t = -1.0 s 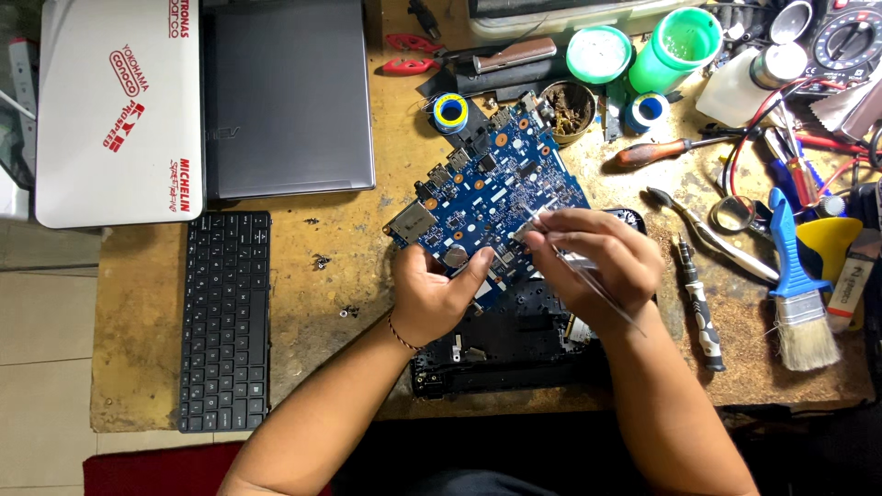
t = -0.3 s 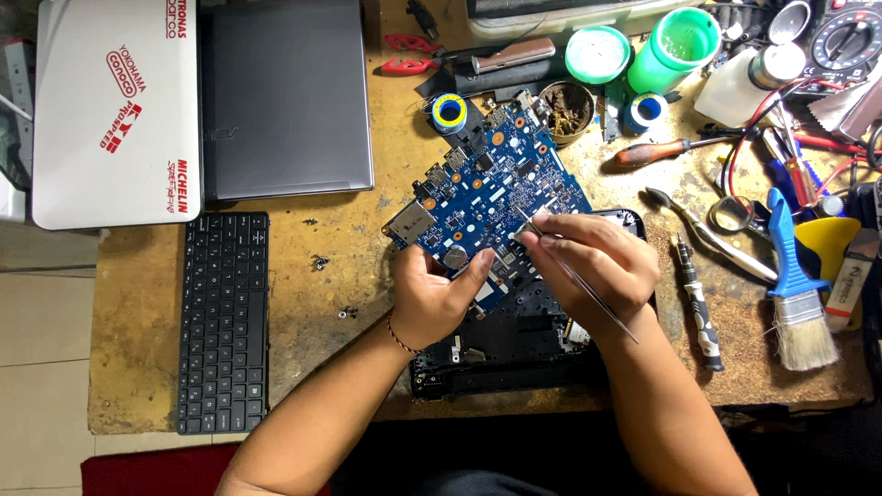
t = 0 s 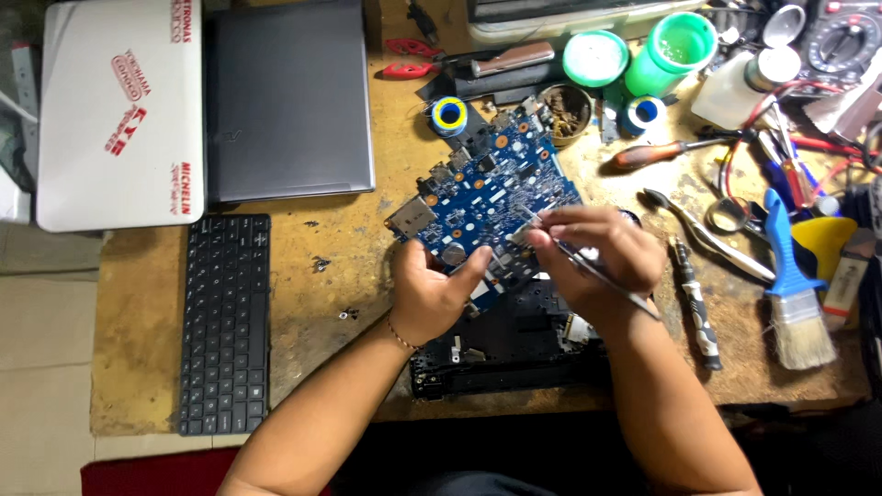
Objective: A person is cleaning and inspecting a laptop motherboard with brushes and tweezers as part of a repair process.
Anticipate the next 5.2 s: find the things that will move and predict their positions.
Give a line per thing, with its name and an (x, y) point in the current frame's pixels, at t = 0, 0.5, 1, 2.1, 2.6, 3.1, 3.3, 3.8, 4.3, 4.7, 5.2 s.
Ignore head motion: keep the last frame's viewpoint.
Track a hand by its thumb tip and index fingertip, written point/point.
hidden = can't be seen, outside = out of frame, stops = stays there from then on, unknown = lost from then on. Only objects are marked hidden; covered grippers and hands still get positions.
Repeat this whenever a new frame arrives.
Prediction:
blue laptop motherboard: (492, 196) (456, 185) (470, 198) (509, 224) (491, 228) (492, 228) (490, 229) (488, 219) (503, 232) (487, 219) (470, 208)
metal tweezers: (593, 269) hidden hidden (710, 297) (710, 297) (710, 297) (710, 297) (710, 297) hidden hidden hidden
blue-handled paintbrush: (791, 282) (791, 282) (791, 282) (791, 282) (791, 282) (826, 289) (814, 284) outside (724, 254) (773, 246) (788, 245)
left hand: (479, 256)/(450, 246) (453, 232)/(413, 234) (453, 248)/(436, 236) (466, 247)/(433, 195) (468, 242)/(453, 218) (466, 241)/(448, 201) (466, 242)/(455, 217) (469, 241)/(447, 223) (467, 251)/(430, 274) (458, 239)/(416, 265) (442, 228)/(435, 212)
right hand: (527, 231)/(546, 242) (830, 220)/(829, 231) (707, 282)/(724, 268) (580, 300)/(586, 269) (726, 298)/(751, 279) (764, 321)/(811, 303) (775, 319)/(806, 299) (802, 322)/outside (650, 237)/(684, 228) (722, 224)/(744, 214) (772, 274)/(797, 236)

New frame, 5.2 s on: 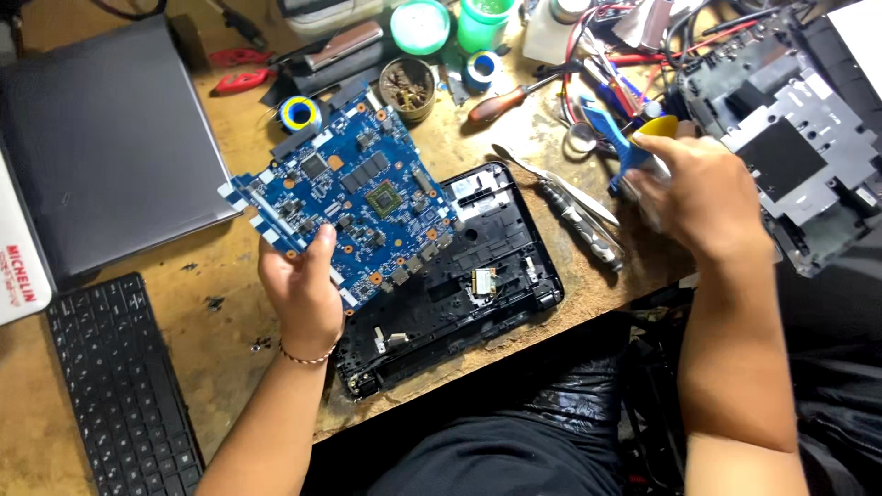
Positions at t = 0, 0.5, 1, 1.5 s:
blue laptop motherboard: (349, 203) (354, 204) (359, 204) (331, 195)
black and white toothbrush: (557, 182) (559, 185) (595, 169) (456, 137)
left hand: (326, 230)/(315, 216) (333, 235)/(316, 216) (348, 233)/(324, 207) (325, 225)/(314, 237)
right hand: (631, 183)/(640, 145) (578, 190)/(570, 179) (593, 175)/(596, 165) (469, 140)/(464, 120)

